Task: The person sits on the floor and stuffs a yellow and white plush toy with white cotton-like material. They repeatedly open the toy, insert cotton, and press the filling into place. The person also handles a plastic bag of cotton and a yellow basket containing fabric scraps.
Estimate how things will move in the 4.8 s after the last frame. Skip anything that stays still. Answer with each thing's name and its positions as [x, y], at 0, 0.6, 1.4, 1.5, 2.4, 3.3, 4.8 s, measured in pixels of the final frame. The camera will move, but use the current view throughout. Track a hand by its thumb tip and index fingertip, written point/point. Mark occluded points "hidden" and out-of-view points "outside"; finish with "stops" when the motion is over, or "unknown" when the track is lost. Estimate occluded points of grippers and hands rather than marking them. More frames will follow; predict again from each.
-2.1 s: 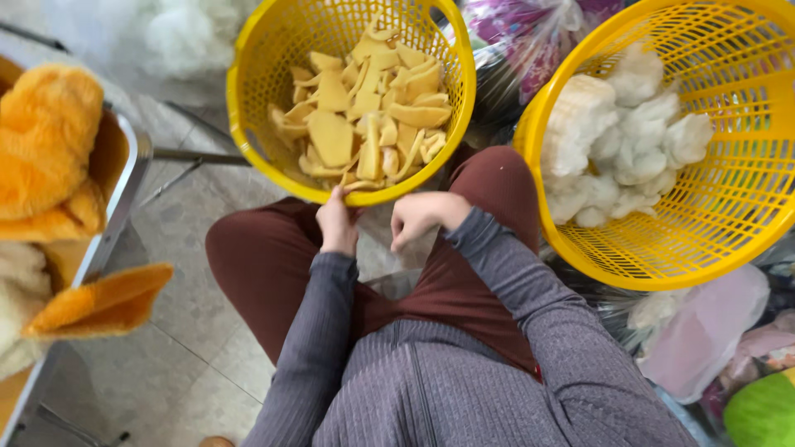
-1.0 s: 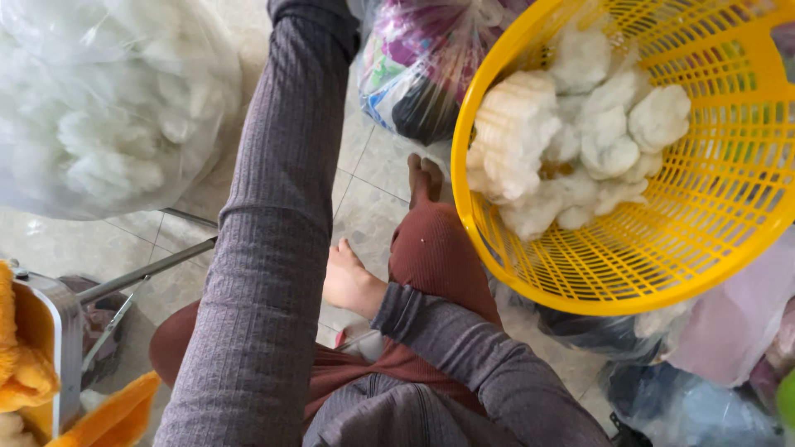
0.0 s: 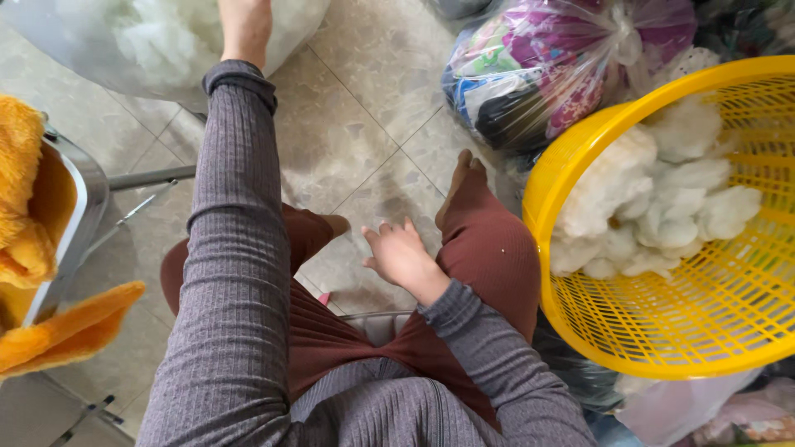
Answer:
clear plastic bag of cotton: [168, 37] [245, 110] [306, 194] [306, 194] [329, 183] [314, 225] [315, 190]
white cotton clump: [606, 180] [606, 180] [606, 180] [606, 180] [600, 178] [639, 203] hidden
left hand: outside [334, 228]/[337, 208] [314, 345]/[314, 308] [333, 335]/[333, 298] [397, 306]/[403, 257] [338, 249]/[303, 212] [370, 254]/[367, 249]
right hand: [365, 261]/[363, 225] [364, 211]/[349, 176] [364, 337]/[375, 313] [373, 346]/[391, 316] [608, 181]/[693, 185] [667, 232]/[712, 207] [381, 285]/[386, 275]

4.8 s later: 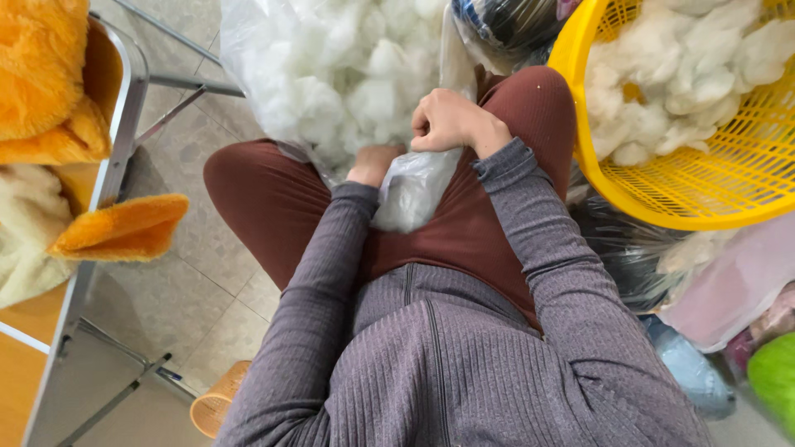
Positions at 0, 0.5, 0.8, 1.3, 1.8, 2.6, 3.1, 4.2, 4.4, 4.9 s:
clear plastic bag of cotton: [348, 81] [347, 76] [349, 72] [359, 65] [361, 70] [357, 59] stops
large white cotton wad: [696, 56] [696, 56] [696, 56] [696, 56] [696, 56] [696, 56] [696, 56] outside outside [566, 38]
left hand: [401, 158]/[398, 156] [369, 133]/[370, 130] [346, 95]/[304, 65] [357, 117]/[338, 99] [410, 132]/[394, 104] [561, 120]/[584, 82] [644, 142]/[687, 96] [681, 126]/[723, 84] [629, 115]/[661, 83] [349, 89]/[322, 57]
right hand: [420, 142]/[424, 136] [421, 142]/[426, 138] [418, 145]/[423, 138] [420, 143]/[427, 138] [407, 114]/[419, 112] [644, 81]/[652, 81] [580, 143]/[589, 110] [655, 118]/[679, 98] [711, 90]/[742, 70] [561, 29]/outside

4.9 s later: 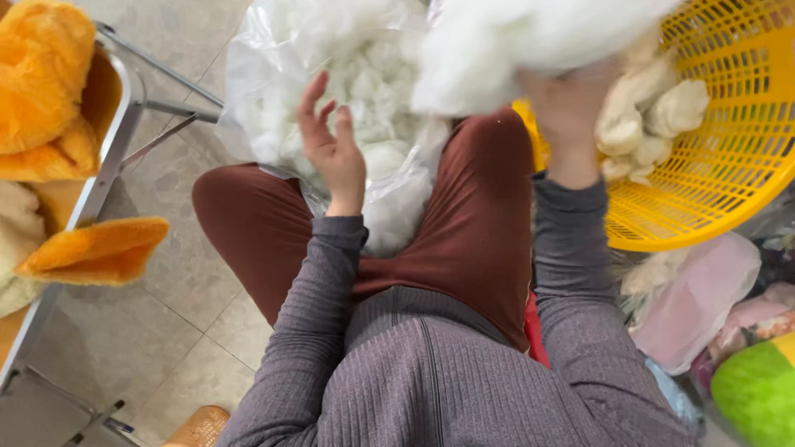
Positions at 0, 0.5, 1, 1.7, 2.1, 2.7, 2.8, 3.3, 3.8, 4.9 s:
clear plastic bag of cotton: [338, 93] [321, 104] [328, 107] [335, 110] [333, 95] [343, 91] stops
large yellow cotton basket: [677, 118] [677, 118] [677, 118] [677, 118] [677, 118] [677, 118] [677, 118] [651, 168] [651, 193] [674, 173]
large white cotton wad: [528, 43] [343, 97] [388, 79] hidden hidden hidden hidden hidden hidden hidden
bunch of white cotton pieces: [646, 112] [646, 112] [646, 112] [646, 112] [646, 112] [646, 112] [646, 112] [646, 112] [755, 107] outside
left hand: [342, 106]/[320, 76] [358, 160]/[344, 116] [413, 152]/[417, 123] [408, 175]/[420, 163] [392, 185]/[404, 172] [552, 129]/[570, 112] [594, 153]/[612, 139] [555, 196]/[547, 199] [545, 196]/[542, 199] [607, 188]/[674, 131]
right hand: [521, 61]/[582, 12] [372, 145]/[376, 117] [415, 141]/[420, 130] [415, 142]/[414, 140] [408, 122]/[403, 119] [595, 91]/[597, 87] [615, 120]/[619, 117] [549, 190]/[556, 196] [626, 146]/[685, 150] [623, 181]/[638, 168]

